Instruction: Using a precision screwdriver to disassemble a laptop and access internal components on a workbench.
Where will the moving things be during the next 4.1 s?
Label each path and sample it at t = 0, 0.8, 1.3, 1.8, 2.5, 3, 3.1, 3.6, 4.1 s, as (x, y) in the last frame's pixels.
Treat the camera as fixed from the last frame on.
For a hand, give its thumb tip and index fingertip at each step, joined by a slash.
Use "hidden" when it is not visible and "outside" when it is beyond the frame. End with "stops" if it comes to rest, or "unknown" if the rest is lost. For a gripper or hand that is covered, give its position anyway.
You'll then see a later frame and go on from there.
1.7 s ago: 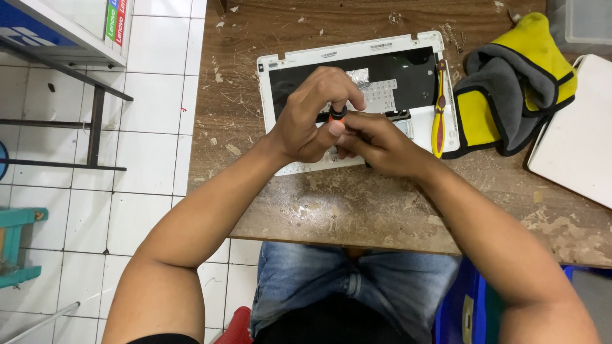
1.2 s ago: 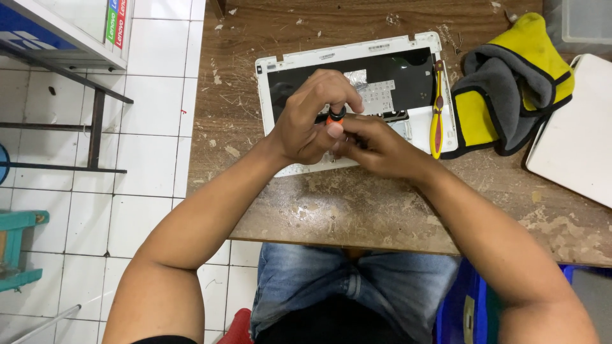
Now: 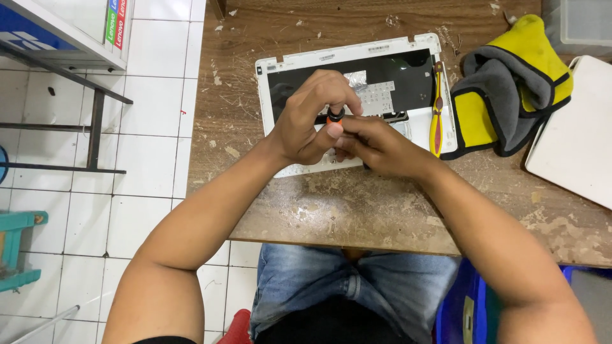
orange and black precision screwdriver: (335, 123) (336, 123) (336, 123) (336, 123) (344, 121) (347, 120) (347, 119) (347, 116) (341, 116)
left hand: (341, 129)/(341, 115) (344, 127)/(341, 116) (342, 127)/(340, 115) (341, 128)/(341, 116) (362, 116)/(358, 111) (362, 117)/(366, 108) (366, 117)/(364, 109) (364, 113)/(363, 104) (346, 115)/(347, 112)
right hand: (335, 144)/(324, 146) (335, 146)/(333, 137) (338, 146)/(333, 138) (332, 150)/(335, 139) (331, 146)/(334, 143) stops

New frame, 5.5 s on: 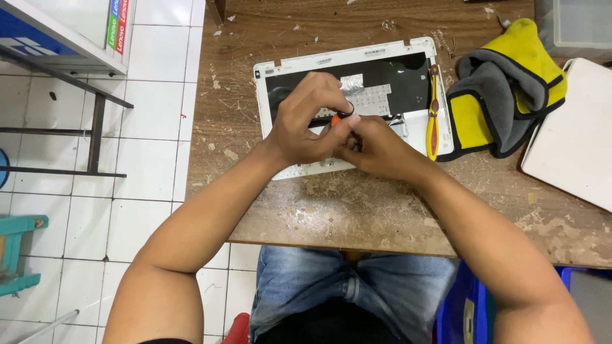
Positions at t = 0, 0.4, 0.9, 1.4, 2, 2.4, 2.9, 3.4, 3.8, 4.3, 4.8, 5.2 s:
left hand: (356, 116)/(351, 111) (343, 115)/(348, 110) (347, 118)/(353, 112) (347, 120)/(358, 116) (340, 114)/(348, 109) (356, 116)/(342, 106) (354, 113)/(343, 107) (357, 117)/(340, 113) (353, 116)/(347, 111) (356, 112)/(356, 106) (358, 114)/(359, 106) (345, 116)/(352, 110)
right hand: (329, 151)/(331, 150) (343, 145)/(336, 147) (342, 146)/(331, 142) (334, 152)/(336, 151) (333, 146)/(326, 146) (336, 143)/(335, 147) (334, 141)/(341, 144) (333, 145)/(343, 143) (332, 147)/(333, 145) (330, 146)/(325, 145) (332, 150)/(328, 149) (335, 144)/(324, 143)

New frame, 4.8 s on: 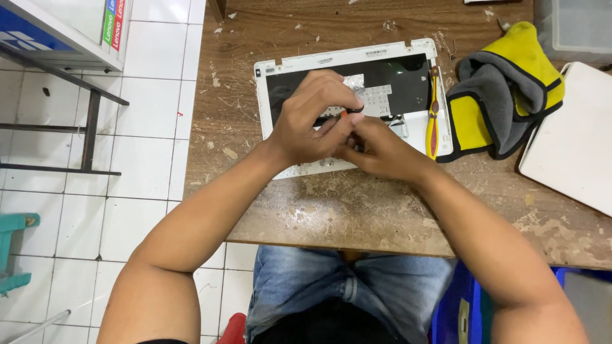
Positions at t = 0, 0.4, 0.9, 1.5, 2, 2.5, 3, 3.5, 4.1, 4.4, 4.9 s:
left hand: (361, 114)/(362, 106) (348, 116)/(355, 110) (351, 116)/(355, 111) (348, 114)/(353, 107) (347, 116)/(352, 107) (356, 116)/(355, 107) (352, 117)/(358, 108) (352, 118)/(355, 111) (347, 117)/(352, 111) (361, 118)/(352, 112) (360, 116)/(352, 111)
right hand: (333, 149)/(329, 148) (336, 144)/(325, 142) (334, 145)/(328, 143) (338, 143)/(332, 144) (337, 144)/(321, 135) (337, 144)/(331, 148) (333, 143)/(332, 141) (338, 142)/(333, 149) (339, 142)/(335, 149) (340, 144)/(336, 137) (337, 144)/(339, 146)

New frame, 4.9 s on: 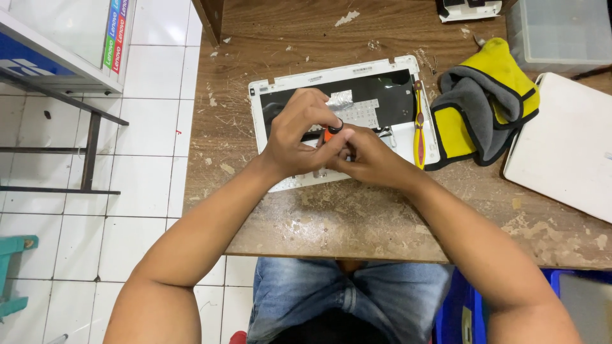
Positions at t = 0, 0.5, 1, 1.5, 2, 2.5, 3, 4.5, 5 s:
right hand: (327, 157)/(330, 159) (321, 158)/(325, 160) (326, 158)/(326, 167) (329, 154)/(325, 158) (323, 158)/(321, 151) (318, 162)/(318, 158) (316, 163)/(316, 161) (327, 161)/(320, 162) (325, 161)/(326, 162)

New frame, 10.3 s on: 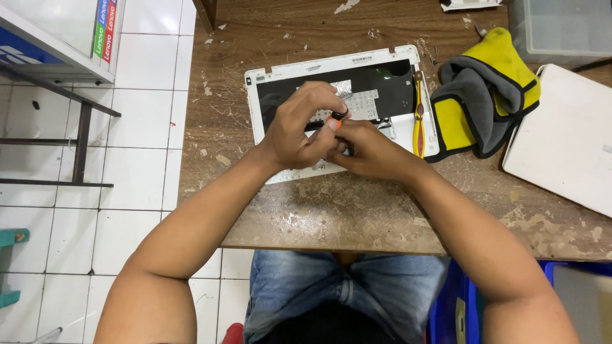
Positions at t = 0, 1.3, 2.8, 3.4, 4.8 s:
left hand: (337, 119)/(344, 112) (350, 122)/(349, 116) (347, 121)/(353, 114) (334, 118)/(346, 113) (350, 123)/(346, 117)

